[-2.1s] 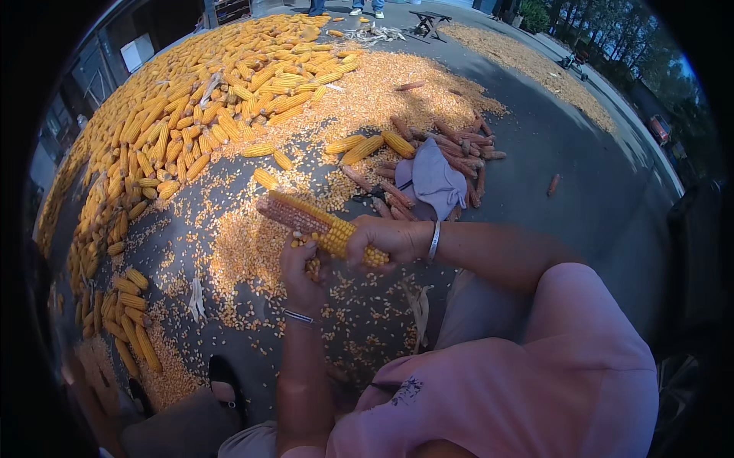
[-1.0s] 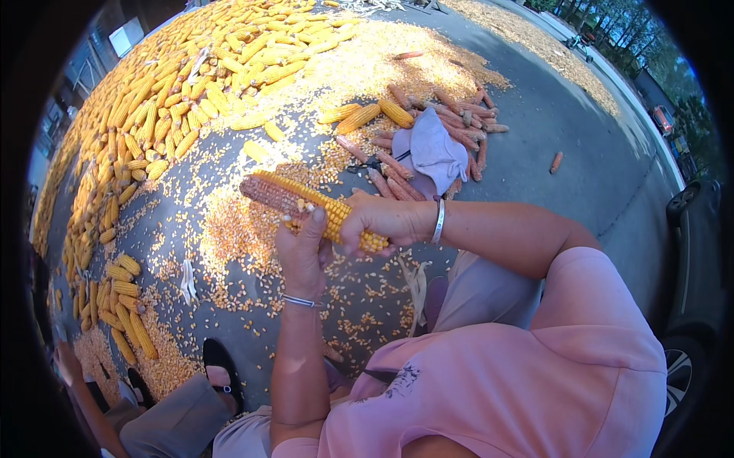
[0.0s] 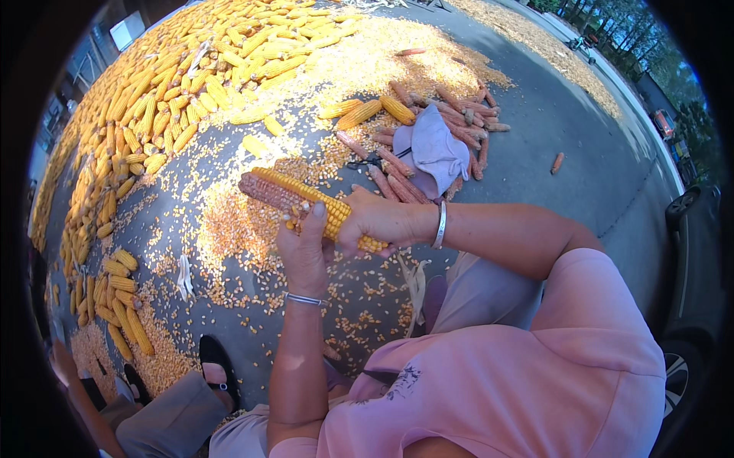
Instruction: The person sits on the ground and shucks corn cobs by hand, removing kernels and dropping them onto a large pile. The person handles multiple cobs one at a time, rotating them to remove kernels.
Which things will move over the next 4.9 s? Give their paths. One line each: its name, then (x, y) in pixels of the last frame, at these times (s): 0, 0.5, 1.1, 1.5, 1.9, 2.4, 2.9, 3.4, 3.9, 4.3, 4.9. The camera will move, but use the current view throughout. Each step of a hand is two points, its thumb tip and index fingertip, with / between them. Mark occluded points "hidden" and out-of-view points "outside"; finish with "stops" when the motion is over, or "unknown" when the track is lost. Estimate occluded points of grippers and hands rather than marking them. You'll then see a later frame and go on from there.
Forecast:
left hand: (315, 203)/(316, 209) (310, 205)/(315, 207) (311, 199)/(323, 209) (304, 200)/(321, 213) (310, 198)/(324, 217) (307, 201)/(325, 216) (279, 200)/(319, 203) (310, 202)/(329, 213) (291, 207)/(312, 202) (280, 202)/(301, 197) (305, 200)/(306, 199)
right hand: (348, 252)/(352, 252) (343, 253)/(350, 253) (342, 255)/(350, 255) (344, 255)/(350, 256) (341, 245)/(347, 252) (341, 241)/(345, 250) (342, 253)/(348, 252) (352, 228)/(356, 207) (342, 223)/(350, 228) (341, 232)/(349, 238) (323, 224)/(345, 218)

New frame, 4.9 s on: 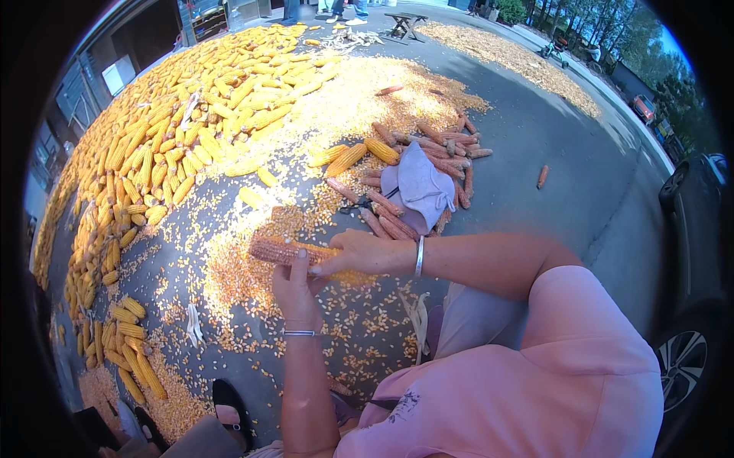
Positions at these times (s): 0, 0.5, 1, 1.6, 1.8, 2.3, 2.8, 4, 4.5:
partly shelled corn cob: (312, 258) (316, 284) (319, 281) (321, 284) (320, 285) (321, 287) (324, 289) (327, 295) (330, 294)
left hand: (301, 250)/(302, 248) (280, 265)/(291, 258) (285, 265)/(297, 260) (291, 263)/(303, 262) (287, 263)/(300, 261) (291, 263)/(302, 261) (297, 263)/(311, 259) (285, 266)/(293, 264) (279, 267)/(284, 269)
right hand: (318, 271)/(339, 262) (310, 274)/(317, 277) (325, 269)/(324, 263) (323, 271)/(317, 265) (317, 278)/(314, 271) (321, 280)/(312, 269) (323, 280)/(318, 273) (311, 283)/(307, 283) (309, 274)/(312, 279)

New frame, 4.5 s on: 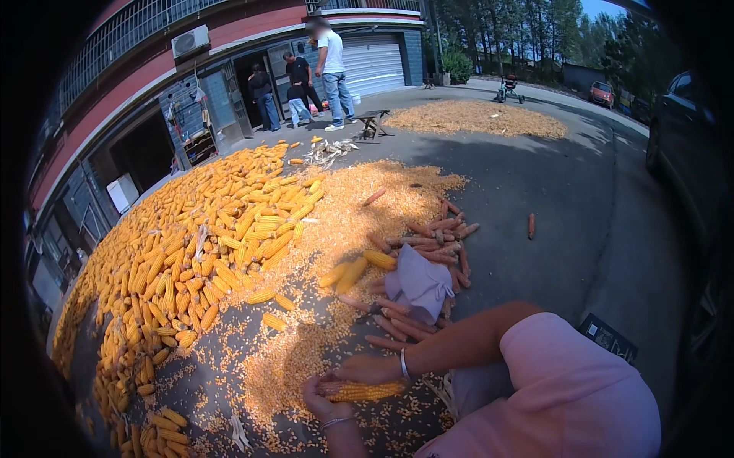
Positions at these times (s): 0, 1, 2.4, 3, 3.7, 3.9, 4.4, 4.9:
partly shelled corn cob: (358, 392) (352, 391) (345, 391) (348, 394) (345, 393) (353, 393) (343, 395) (344, 398)
left hand: (310, 376)/(315, 377) (303, 378)/(313, 380) (290, 384)/(303, 384) (295, 382)/(305, 385) (290, 387)/(301, 388) (300, 380)/(306, 382) (290, 384)/(300, 388) (292, 385)/(307, 388)
right hand: (336, 378)/(340, 382) (339, 380)/(338, 384) (338, 379)/(354, 393) (332, 380)/(344, 395) stops

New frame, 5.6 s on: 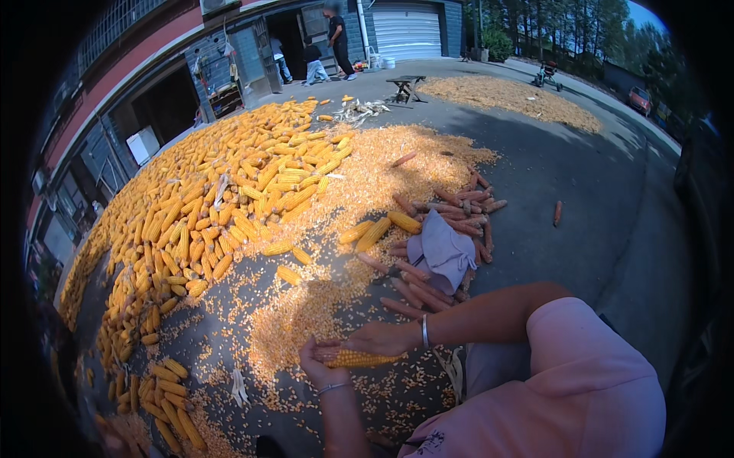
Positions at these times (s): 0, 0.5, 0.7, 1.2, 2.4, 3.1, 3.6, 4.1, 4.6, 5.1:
partly shelled corn cob: (356, 358) (360, 356) (359, 359) (363, 352) (377, 305) (372, 320) (380, 322) (380, 332) (386, 332) (381, 339)
left hand: (307, 338)/(316, 342) (313, 337)/(316, 341) (314, 340)/(315, 343) (314, 334)/(315, 336) (349, 327)/(364, 327) (357, 314)/(381, 321) (364, 322)/(384, 330) (366, 329)/(381, 331) (370, 333)/(382, 338) (365, 335)/(379, 334)
right hand: (347, 346)/(357, 350) (345, 341)/(348, 341) outside (350, 287)/(352, 283) (365, 270)/(375, 269) (349, 278)/(369, 285) (354, 287)/(374, 293) (354, 293)/(376, 297) (355, 297)/(381, 301) (357, 307)/(378, 309)

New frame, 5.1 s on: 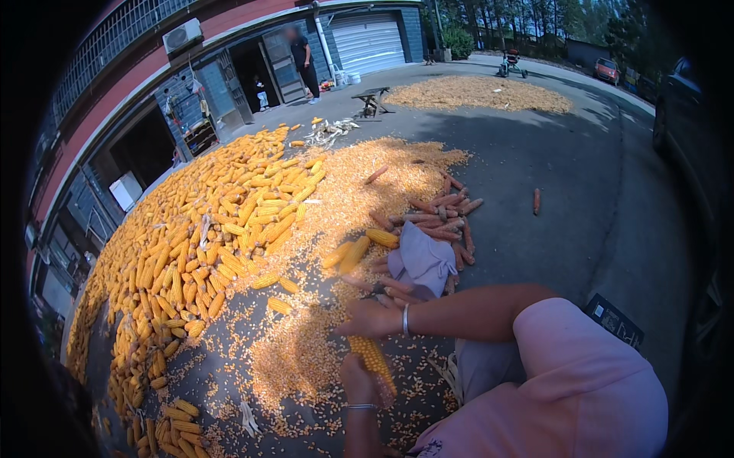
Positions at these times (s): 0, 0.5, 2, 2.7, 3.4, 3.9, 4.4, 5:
left hand: (354, 354)/(368, 352) (351, 347)/(369, 343) stops
right hand: (340, 329)/(362, 328) (337, 326)/(357, 321) (336, 323)/(346, 322) (335, 324)/(346, 323) (336, 324)/(347, 320) (334, 330)/(342, 324) (337, 332)/(348, 330) (335, 333)/(349, 332)

